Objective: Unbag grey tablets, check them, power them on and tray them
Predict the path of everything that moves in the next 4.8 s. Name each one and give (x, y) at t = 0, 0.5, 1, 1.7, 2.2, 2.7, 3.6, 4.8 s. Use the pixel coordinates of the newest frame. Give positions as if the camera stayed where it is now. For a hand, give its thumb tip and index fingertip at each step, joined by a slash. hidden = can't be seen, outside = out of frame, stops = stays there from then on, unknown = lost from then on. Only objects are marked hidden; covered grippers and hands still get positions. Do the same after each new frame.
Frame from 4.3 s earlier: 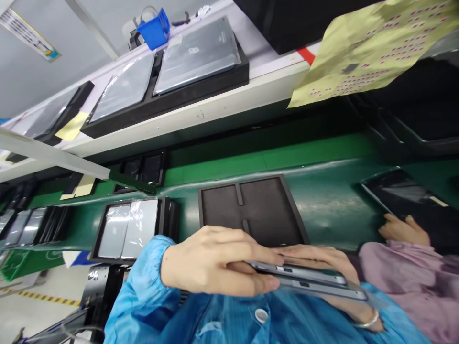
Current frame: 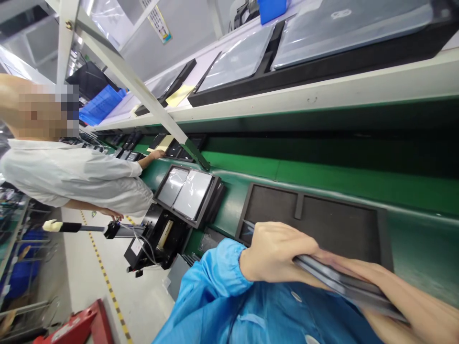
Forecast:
grey tablet in clear bag: (326, 267) (404, 289) (413, 294) (404, 291) (409, 294) (363, 268) (346, 252) (359, 262)
grey tablet in clear bag: (323, 280) (394, 304) (398, 329) (399, 310) (394, 314) (444, 259) (456, 259) outside
left hand: (361, 305)/(330, 268) (292, 246)/(293, 233) (293, 246)/(297, 237) (319, 281)/(299, 240) (306, 245)/(278, 201) (311, 223)/(298, 204) (307, 219)/(284, 193) (310, 228)/(289, 199)

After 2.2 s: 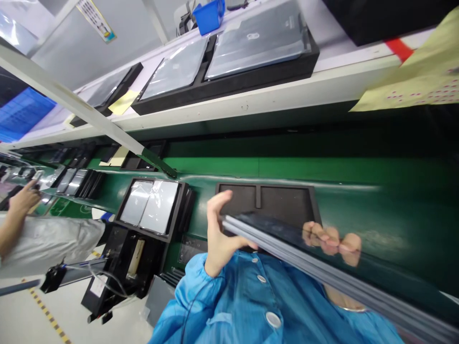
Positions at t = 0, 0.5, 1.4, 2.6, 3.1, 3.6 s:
grey tablet in clear bag: hidden hidden (331, 218) (325, 234) (385, 208) (251, 215)
grey tablet in clear bag: hidden hidden hidden (427, 211) hidden (315, 222)
left hand: (253, 242)/(230, 204) (256, 218)/(248, 202) (250, 217)/(235, 195) (254, 224)/(239, 199) (257, 214)/(244, 193) (235, 209)/(230, 200)
right hand: (346, 246)/(335, 256) (333, 251)/(346, 228) (353, 255)/(351, 213) (378, 238)/(353, 218) (334, 228)/(329, 204) (327, 217)/(315, 212)

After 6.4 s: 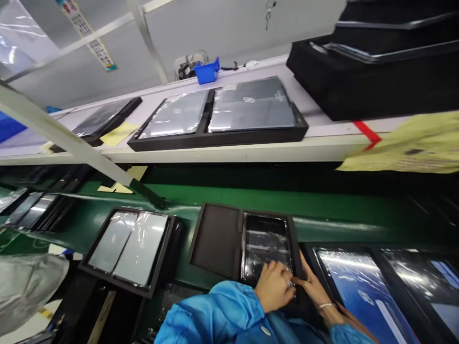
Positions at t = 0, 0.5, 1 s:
grey tablet in clear bag: (267, 247) (266, 253) (288, 268)
left hand: (297, 290)/(292, 274) (261, 272)/(249, 250) (269, 257)/(278, 254)
right hand: (289, 271)/(294, 249) (266, 264)/(271, 252) (277, 253)/(280, 246)

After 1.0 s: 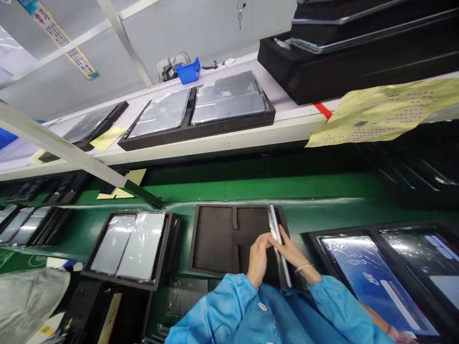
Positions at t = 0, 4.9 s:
grey tablet in clear bag: (279, 245) (293, 280)
left hand: (261, 236)/(269, 234) (230, 257)/(228, 245)

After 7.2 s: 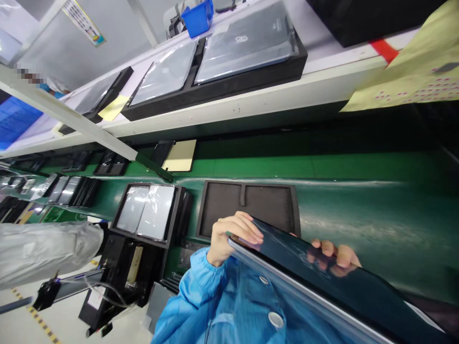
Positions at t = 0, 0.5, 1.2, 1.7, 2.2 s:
grey tablet in clear bag: (323, 282) (295, 251) (294, 255) (290, 253) (274, 231)
left hand: (249, 237)/(254, 247) (241, 212)/(248, 203) (255, 228)/(235, 194) (256, 226)/(234, 193) (262, 216)/(255, 203)

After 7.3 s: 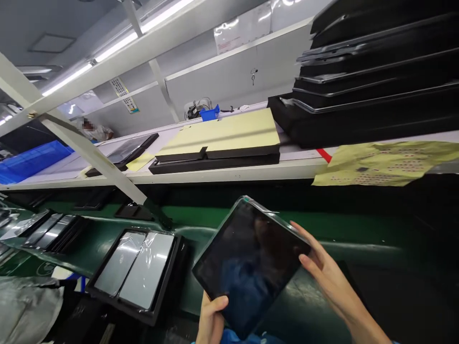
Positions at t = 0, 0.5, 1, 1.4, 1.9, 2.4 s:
grey tablet in clear bag: (251, 263) (293, 274) (300, 303) (308, 333) (322, 338) (324, 338)
left hand: (224, 297)/(216, 276) (267, 291)/(238, 248) unknown
right hand: (297, 249)/(295, 223) (294, 289)/(300, 269) (310, 290)/(321, 246) (331, 305)/(335, 275) (343, 296)/(353, 269) (343, 298)/(351, 274)

